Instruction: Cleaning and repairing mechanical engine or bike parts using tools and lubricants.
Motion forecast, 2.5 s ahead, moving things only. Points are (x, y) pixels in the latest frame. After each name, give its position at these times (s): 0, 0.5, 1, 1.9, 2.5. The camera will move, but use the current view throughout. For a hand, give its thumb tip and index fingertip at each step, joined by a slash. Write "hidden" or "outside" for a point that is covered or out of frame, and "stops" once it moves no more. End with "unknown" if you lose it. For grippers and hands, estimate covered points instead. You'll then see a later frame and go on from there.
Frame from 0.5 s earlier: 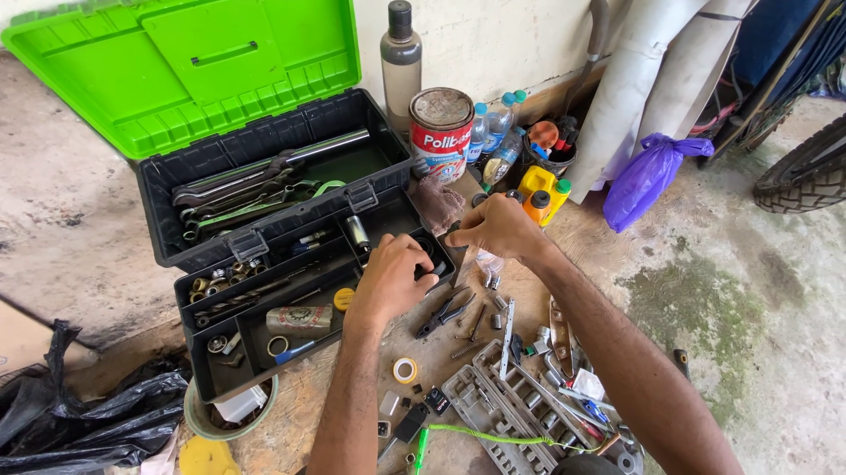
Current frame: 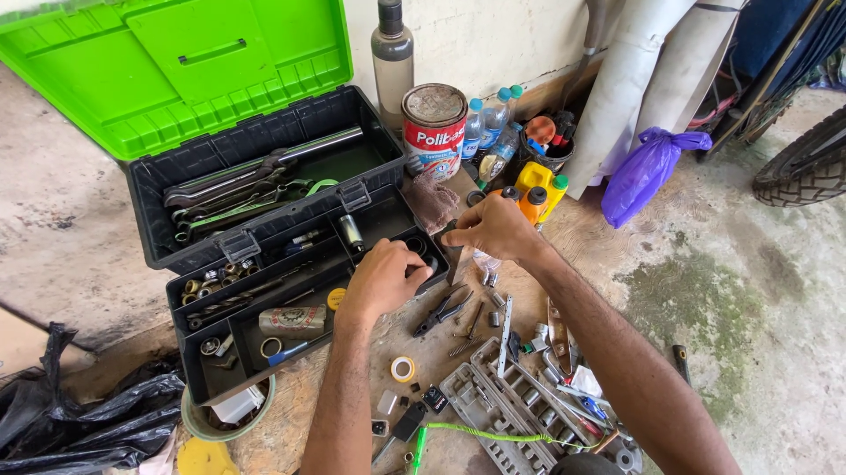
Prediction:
small black part: (412, 270) (416, 264) (405, 262) (413, 262) (395, 253)
left hand: (427, 273)/(421, 270) (427, 273)/(422, 260) (422, 271)/(416, 257) (421, 267)/(423, 265) (409, 255)/(410, 250)

